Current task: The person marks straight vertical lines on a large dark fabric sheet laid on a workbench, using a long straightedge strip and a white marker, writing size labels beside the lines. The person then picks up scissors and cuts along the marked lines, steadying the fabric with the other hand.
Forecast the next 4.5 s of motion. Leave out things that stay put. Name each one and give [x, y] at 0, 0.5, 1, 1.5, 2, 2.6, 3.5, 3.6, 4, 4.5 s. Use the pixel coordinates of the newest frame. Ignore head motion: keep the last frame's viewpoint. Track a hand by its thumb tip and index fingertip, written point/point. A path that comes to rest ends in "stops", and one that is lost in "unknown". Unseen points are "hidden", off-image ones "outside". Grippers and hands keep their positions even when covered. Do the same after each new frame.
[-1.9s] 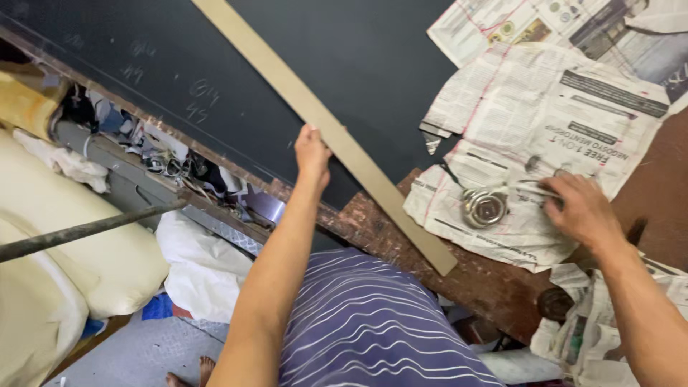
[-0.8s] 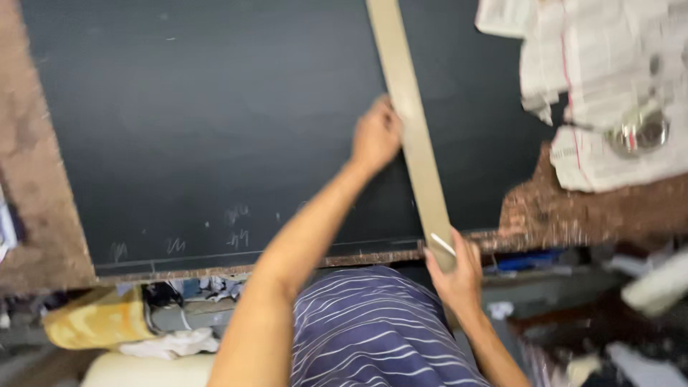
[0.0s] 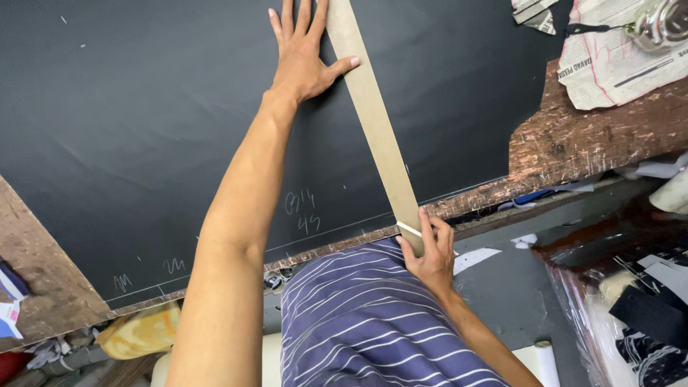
long tan straightedge strip: [365, 97] [386, 82] [388, 85] [394, 93] [404, 111] [397, 101] [394, 95] [398, 98] [405, 122] [321, 128]
white marker pencil: [412, 231] [426, 222] [428, 221] [432, 222] [446, 180] [461, 101] outside [432, 90] [466, 253] [382, 254]
left hand: [358, 65]/outside [383, 60]/outside [384, 61]/outside [392, 69]/outside [402, 93]/outside [395, 96]/[366, 1] [394, 88]/outside [393, 88]/outside [391, 89]/outside [324, 124]/[280, 29]
right hand: [399, 240]/[421, 209] [414, 234]/[436, 201] [417, 234]/[437, 203] [419, 239]/[441, 206] [452, 194]/[449, 173] [459, 95]/[473, 94] outside [423, 78]/[416, 73] [452, 262]/[452, 244] [358, 267]/[368, 247]

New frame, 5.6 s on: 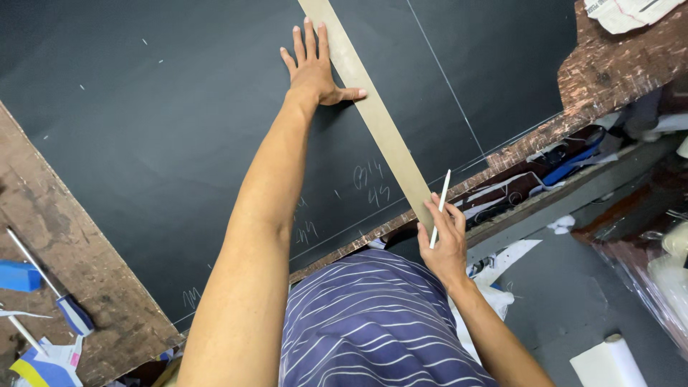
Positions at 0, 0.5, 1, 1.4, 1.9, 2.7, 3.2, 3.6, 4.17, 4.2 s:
long tan straightedge strip: [364, 97] [365, 97] [372, 105] [361, 87] [373, 104] [282, 119] stops
white marker pencil: [441, 209] [452, 200] [425, 151] outside [451, 197] [377, 234] [373, 236] stops
left hand: [365, 103]/[317, 23] [366, 107]/[316, 26] [368, 109]/[320, 27] [364, 105]/[319, 23] [366, 106]/[323, 25] [294, 145]/[242, 72] [288, 133]/[235, 62] [285, 132]/[234, 59] stops
right hand: [420, 227]/[425, 202] [435, 211]/[438, 190] [426, 158]/[418, 140] outside [453, 203]/[439, 183] [354, 258]/[358, 226] [346, 255]/[356, 226] stops

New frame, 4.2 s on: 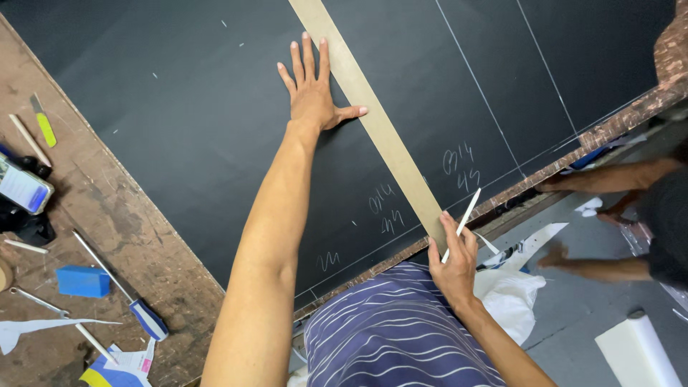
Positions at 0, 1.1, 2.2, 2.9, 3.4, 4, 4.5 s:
long tan straightedge strip: [365, 108] [373, 115] [372, 112] [370, 116] [374, 125] [376, 135] [378, 134]
white marker pencil: [461, 225] [466, 223] outside [560, 172] [566, 149] [563, 154] [582, 146]
left hand: [367, 118]/[318, 41] [368, 122]/[316, 39] [367, 120]/[323, 37] [365, 117]/[318, 47] [409, 181]/[360, 145] stops
right hand: [431, 242]/[443, 215] [442, 237]/[450, 211] outside [547, 194]/[554, 169] [548, 140]/[542, 130] [541, 147]/[535, 135] [557, 141]/[549, 130]

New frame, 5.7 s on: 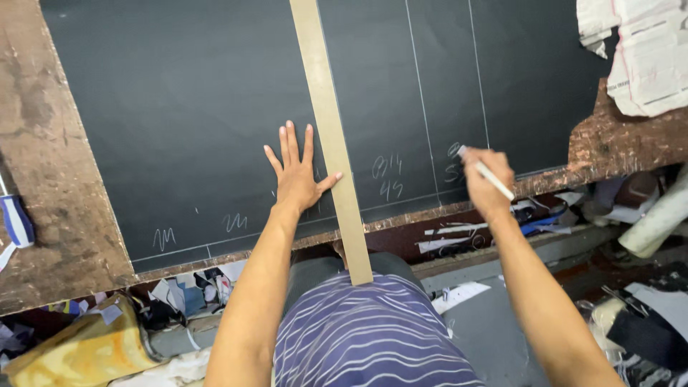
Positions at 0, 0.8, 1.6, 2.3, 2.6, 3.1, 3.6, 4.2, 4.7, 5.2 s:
long tan straightedge strip: [329, 131] [332, 133] [243, 126] [238, 116] [240, 117] [242, 126] [243, 127] [245, 130] [247, 131] [254, 138]
white marker pencil: [487, 174] [446, 217] [275, 271] [272, 273] [271, 274] [272, 273] [276, 273] [274, 273] [278, 274] [290, 276]
left hand: [342, 178]/[307, 127] [347, 153]/[344, 90] [249, 123]/[229, 45] [242, 129]/[226, 51] [244, 129]/[229, 52] [245, 140]/[222, 51] [247, 140]/[223, 52] [247, 138]/[226, 51] [249, 140]/[224, 50] [252, 138]/[225, 51]
right hand: [468, 158]/[467, 151] [434, 194]/[432, 178] [262, 264]/[277, 241] [263, 261]/[272, 240] [263, 262]/[271, 241] [263, 261]/[271, 242] [263, 262]/[274, 242] [263, 261]/[272, 243] [265, 262]/[275, 243] [288, 254]/[295, 232]

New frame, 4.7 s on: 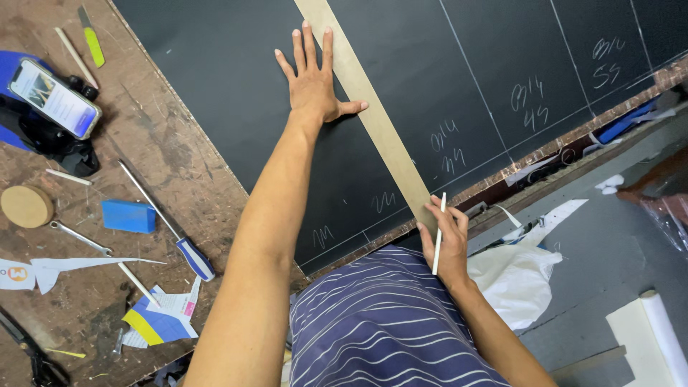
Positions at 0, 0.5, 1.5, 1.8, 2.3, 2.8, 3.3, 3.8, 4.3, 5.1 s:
long tan straightedge strip: [368, 103] [372, 110] [370, 108] [370, 108] [357, 104] [294, 138] [291, 133] [297, 141] [298, 141] [309, 154]
white marker pencil: [440, 233] [459, 231] [446, 181] [442, 165] [444, 240] [378, 267] [376, 267] [378, 267] [377, 268] [377, 226]
right hand: [420, 227]/[426, 205] [447, 211]/[447, 188] unknown

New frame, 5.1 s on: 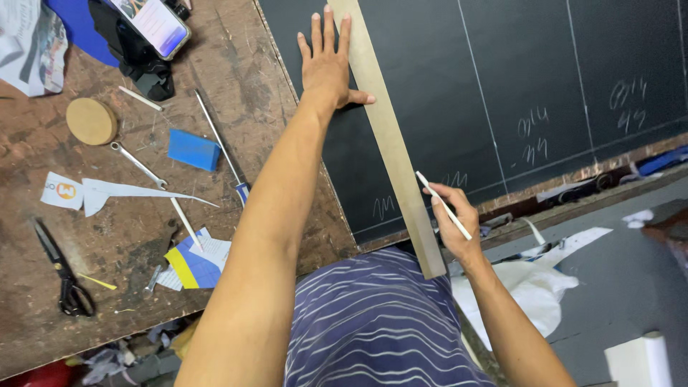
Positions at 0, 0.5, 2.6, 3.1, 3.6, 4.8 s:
long tan straightedge strip: [384, 120] [375, 91] outside outside outside outside
white marker pencil: [444, 205] outside hidden hidden hidden outside
left hand: [374, 108]/[344, 7] [372, 106]/[343, 9] outside outside outside outside
right hand: [435, 200]/[431, 185] outside unknown

